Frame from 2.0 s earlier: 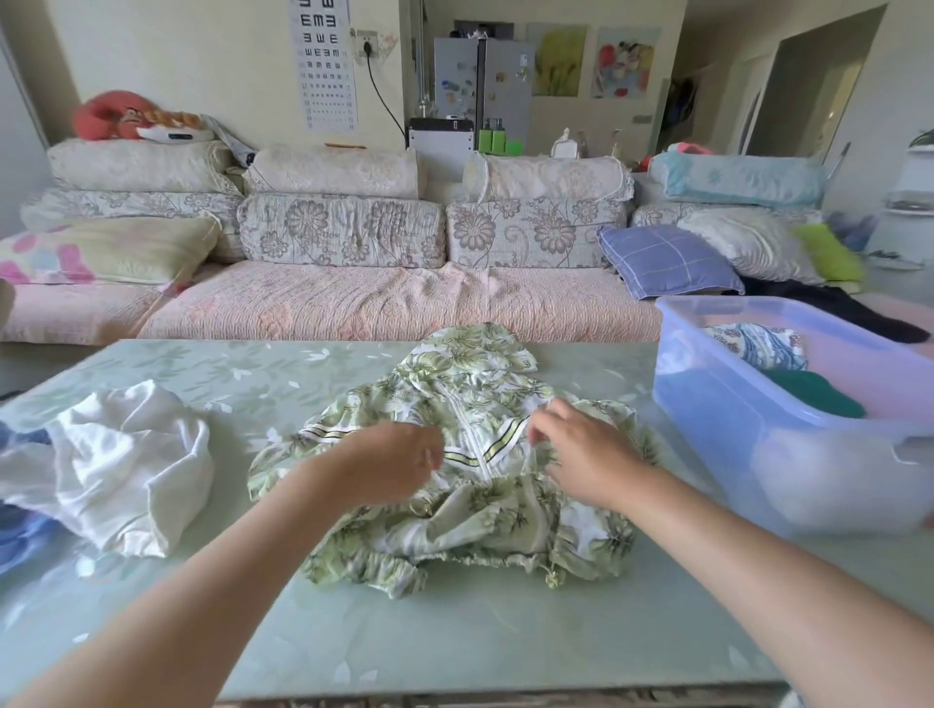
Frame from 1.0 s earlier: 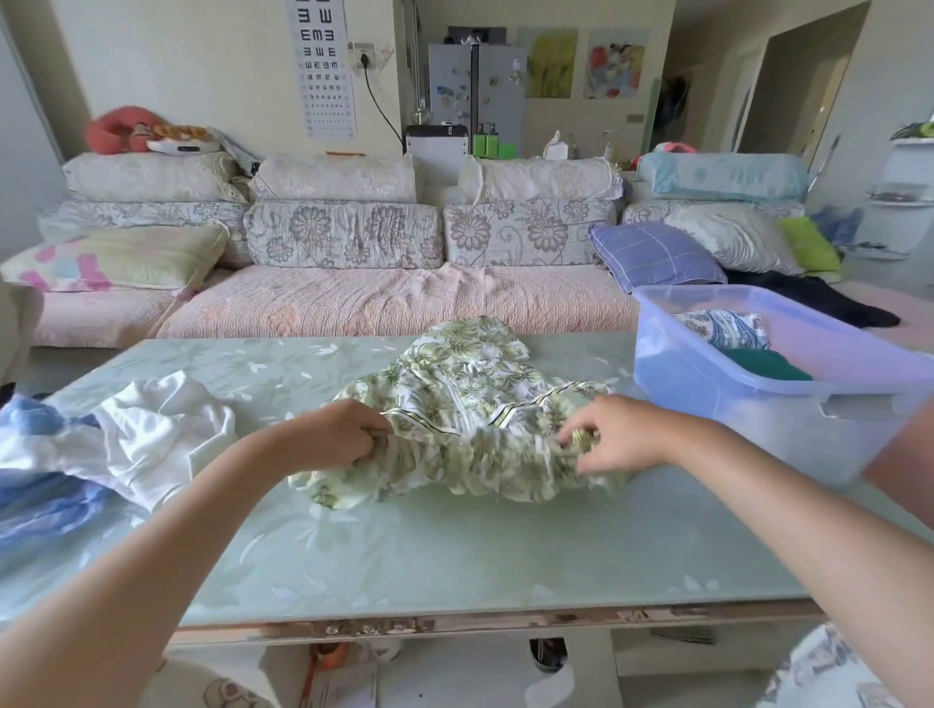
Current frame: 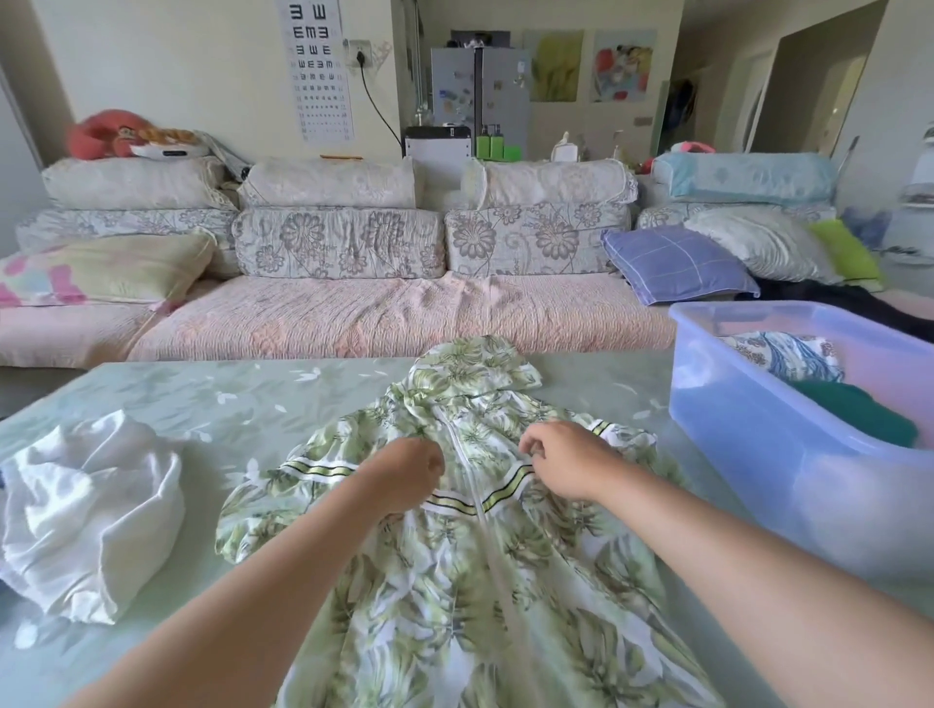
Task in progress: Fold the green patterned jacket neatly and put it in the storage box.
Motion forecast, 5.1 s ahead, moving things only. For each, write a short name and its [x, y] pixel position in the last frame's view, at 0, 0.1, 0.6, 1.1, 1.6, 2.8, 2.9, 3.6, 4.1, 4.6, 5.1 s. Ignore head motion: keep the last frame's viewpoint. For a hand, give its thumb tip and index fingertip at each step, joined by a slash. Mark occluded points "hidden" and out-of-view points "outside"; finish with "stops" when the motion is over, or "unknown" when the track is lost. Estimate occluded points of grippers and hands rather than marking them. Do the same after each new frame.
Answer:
green leaf-patterned jacket: [479, 533] [479, 533] [474, 513] [467, 490] [453, 473] [426, 469] [427, 472] [445, 487] [459, 495] [449, 480] [468, 484]
left hand: [430, 464]/[438, 474] [410, 441]/[428, 435] [361, 404]/[367, 400] [377, 391]/[385, 363] [285, 453]/[268, 458] [290, 447]/[283, 426] [270, 451]/[255, 428] [436, 403]/[442, 389] [510, 390]/[500, 388] [579, 454]/[566, 402] [536, 414]/[528, 389]
right hand: [540, 449]/[520, 448] [533, 435]/[513, 424] [516, 404]/[497, 393] [507, 393]/[501, 362] [361, 408]/[316, 390] [285, 453]/[296, 416] [287, 453]/[296, 413] [457, 407]/[474, 373] [605, 415]/[613, 402] [595, 413]/[607, 380] [555, 430]/[550, 399]

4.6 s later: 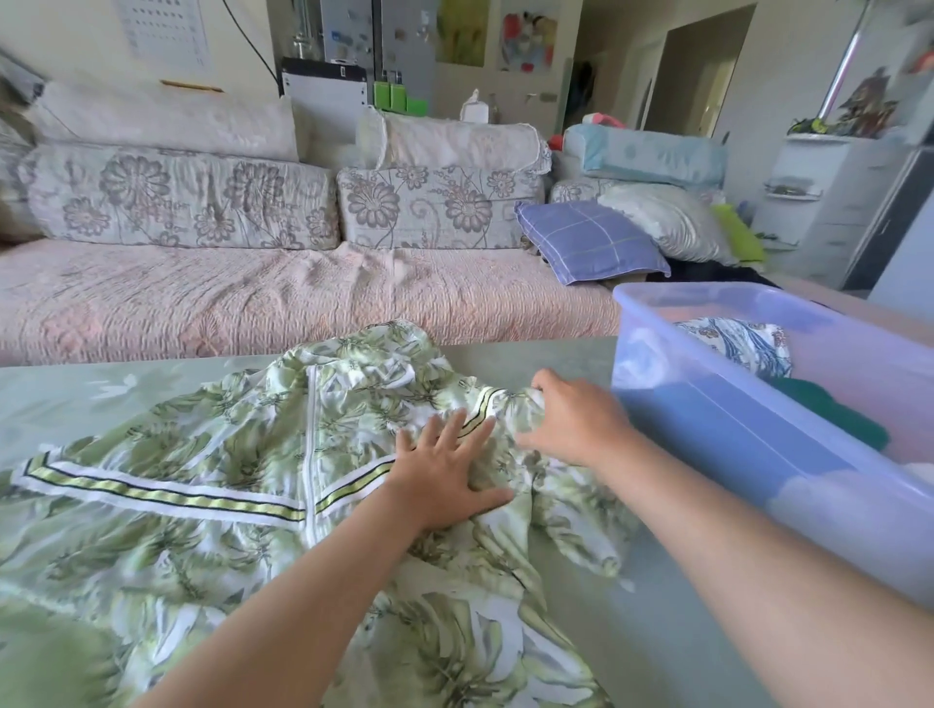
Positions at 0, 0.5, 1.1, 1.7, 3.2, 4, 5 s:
green leaf-patterned jacket: [328, 547] [360, 545] [364, 537] [361, 539] [351, 563] [321, 629] [338, 635]
left hand: [512, 490]/[492, 416] [453, 435]/[441, 399] [367, 428]/[351, 385] [366, 429]/[342, 380] [220, 403]/[217, 389] [262, 505]/[213, 554] [148, 482]/[196, 497]
right hand: [528, 428]/[541, 384] [478, 455]/[470, 410] [405, 371]/[386, 355] [395, 362]/[396, 350] [420, 451]/[406, 465] [322, 530]/[348, 544] [438, 448]/[417, 474]

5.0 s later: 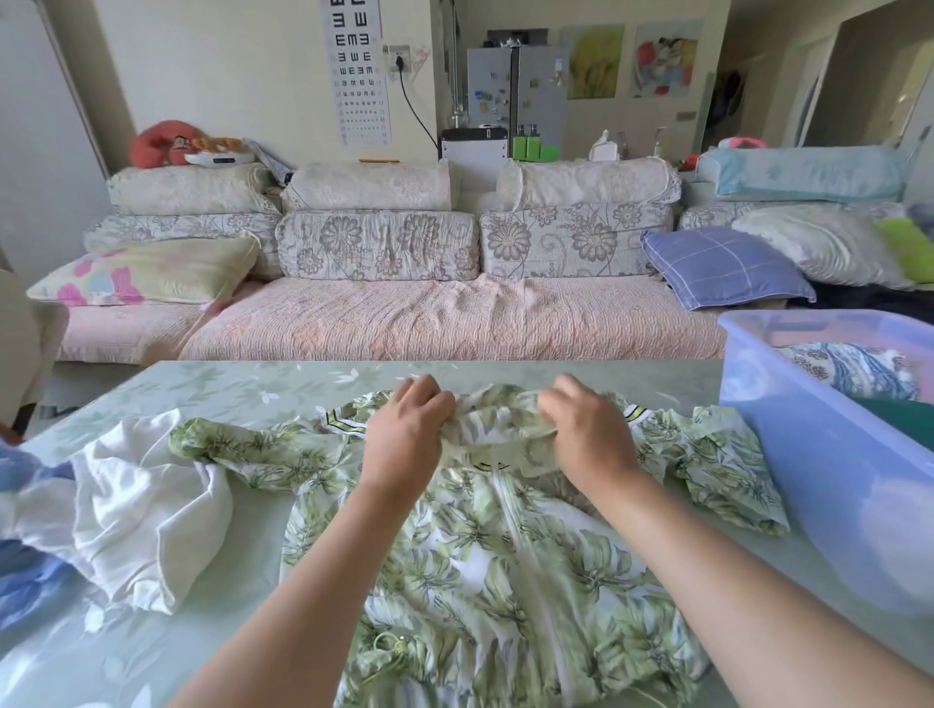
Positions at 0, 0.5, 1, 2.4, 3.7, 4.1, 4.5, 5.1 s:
green leaf-patterned jacket: [496, 533] [488, 534] [480, 507] stops
left hand: [420, 411]/[439, 422] [445, 439]/[448, 456] [474, 437]/[466, 433] [462, 428]/[455, 408] [483, 457]/[480, 420] [475, 399]/[471, 382] [452, 417]/[436, 392] [327, 439]/[336, 406]
right hand: [569, 414]/[555, 425] [514, 464]/[530, 485] [495, 457]/[500, 443] [493, 431]/[512, 403] [483, 453]/[489, 409] [488, 407]/[501, 391] [485, 420]/[500, 395] [347, 451]/[347, 417]

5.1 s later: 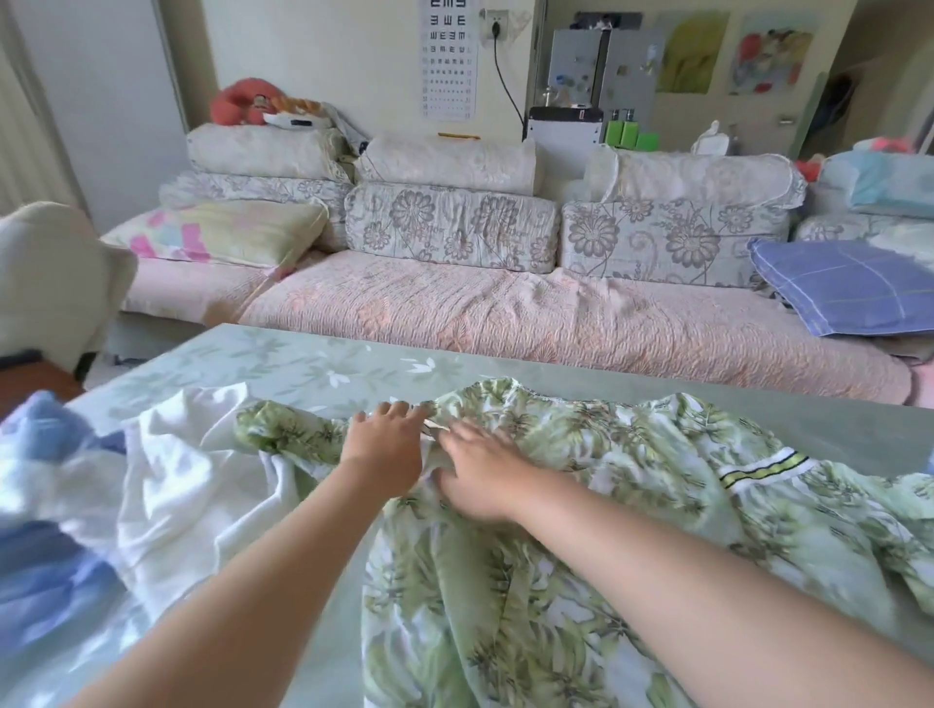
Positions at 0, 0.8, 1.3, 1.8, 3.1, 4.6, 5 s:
green leaf-patterned jacket: [584, 540] [578, 572] [597, 553] [583, 567] [583, 558] [586, 545] [573, 548]
left hand: [411, 444]/[422, 403] [326, 339]/[352, 323] [495, 459]/[494, 426] [416, 481]/[482, 454] [491, 486]/[473, 431] [749, 483]/[739, 443] [824, 580]/[819, 521]
right hand: [439, 466]/[437, 420] [340, 441]/[387, 360] [609, 468]/[617, 419] [576, 439]/[557, 415] [627, 481]/[618, 460] [847, 523]/[825, 483] outside

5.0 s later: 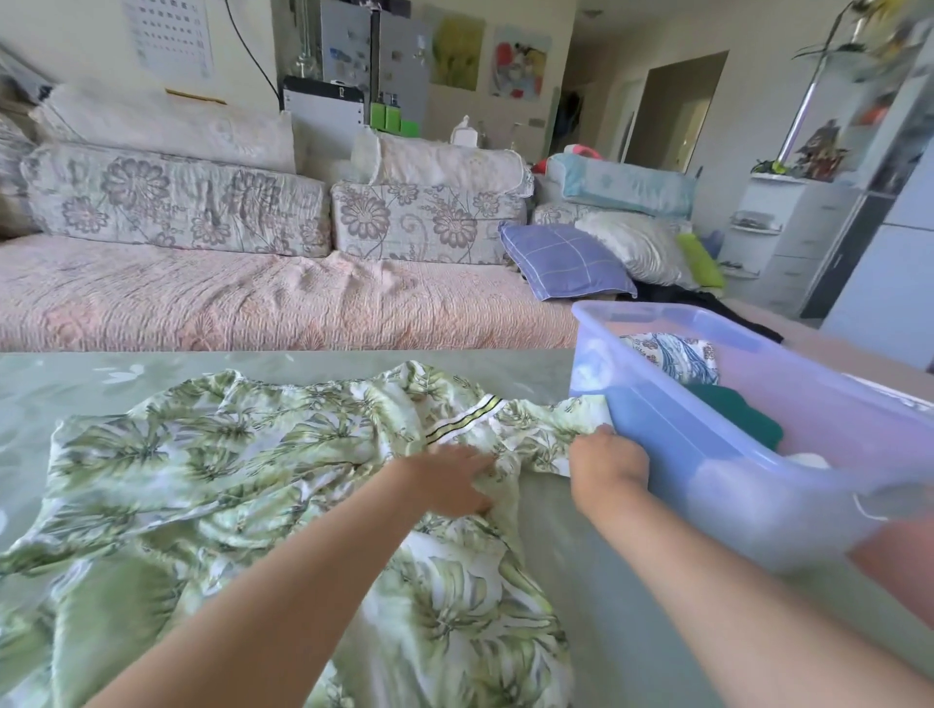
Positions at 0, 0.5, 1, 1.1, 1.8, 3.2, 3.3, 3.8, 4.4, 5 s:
green leaf-patterned jacket: [306, 533] [292, 541] [303, 538] [308, 536] [315, 533] [310, 546] [310, 546] [310, 546] [275, 571] [286, 556]
left hand: [489, 495]/[494, 450] [336, 402]/[354, 367] [378, 449]/[394, 413] [388, 442]/[406, 411] [384, 396]/[349, 336] [322, 432]/[336, 407] [343, 459]/[337, 425] [271, 473]/[258, 436] [25, 506]/outside [52, 485]/[57, 499]
right hand: [594, 474]/[586, 449] [401, 430]/[383, 442] [449, 423]/[437, 402] [454, 415]/[450, 397] [373, 358]/[352, 361] [387, 440]/[381, 406] [379, 459]/[393, 415] [341, 464]/[346, 421] [196, 504]/[200, 460] [153, 520]/[187, 456]

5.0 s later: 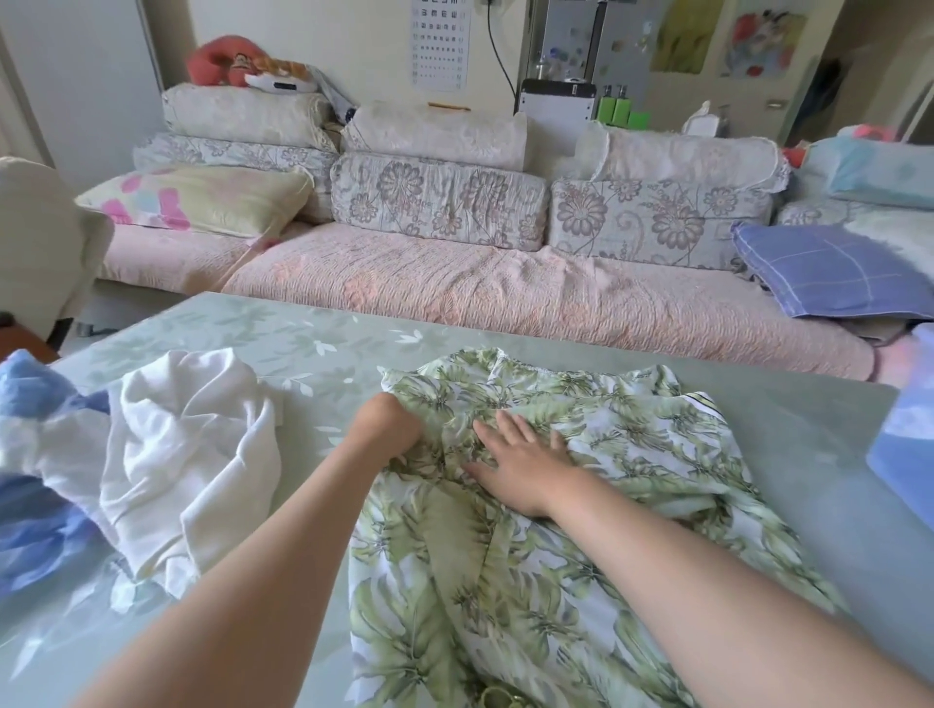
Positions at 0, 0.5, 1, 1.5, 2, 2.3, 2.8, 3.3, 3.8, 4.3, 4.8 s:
green leaf-patterned jacket: [562, 526] [605, 519] [600, 526] [599, 522] [603, 535] [603, 535] [603, 535] [607, 543] [633, 536] [624, 539] [625, 537]
left hand: [395, 415]/[396, 427] [576, 431]/[570, 391] [548, 429]/[538, 391] [550, 430]/[530, 390] [535, 440]/[498, 396] [531, 436]/[495, 395] [538, 445]/[496, 427] [481, 651]/[432, 633] [538, 589]/[538, 572] [600, 656]/[666, 657] outside/[604, 608]
right hand: [462, 461]/[478, 414] [598, 437]/[577, 352] [612, 418]/[574, 408] [541, 364]/[513, 344] [502, 386]/[510, 358] [530, 419]/[540, 395] [565, 495]/[555, 439] [557, 706]/[539, 606] outside outside/[642, 663] outside

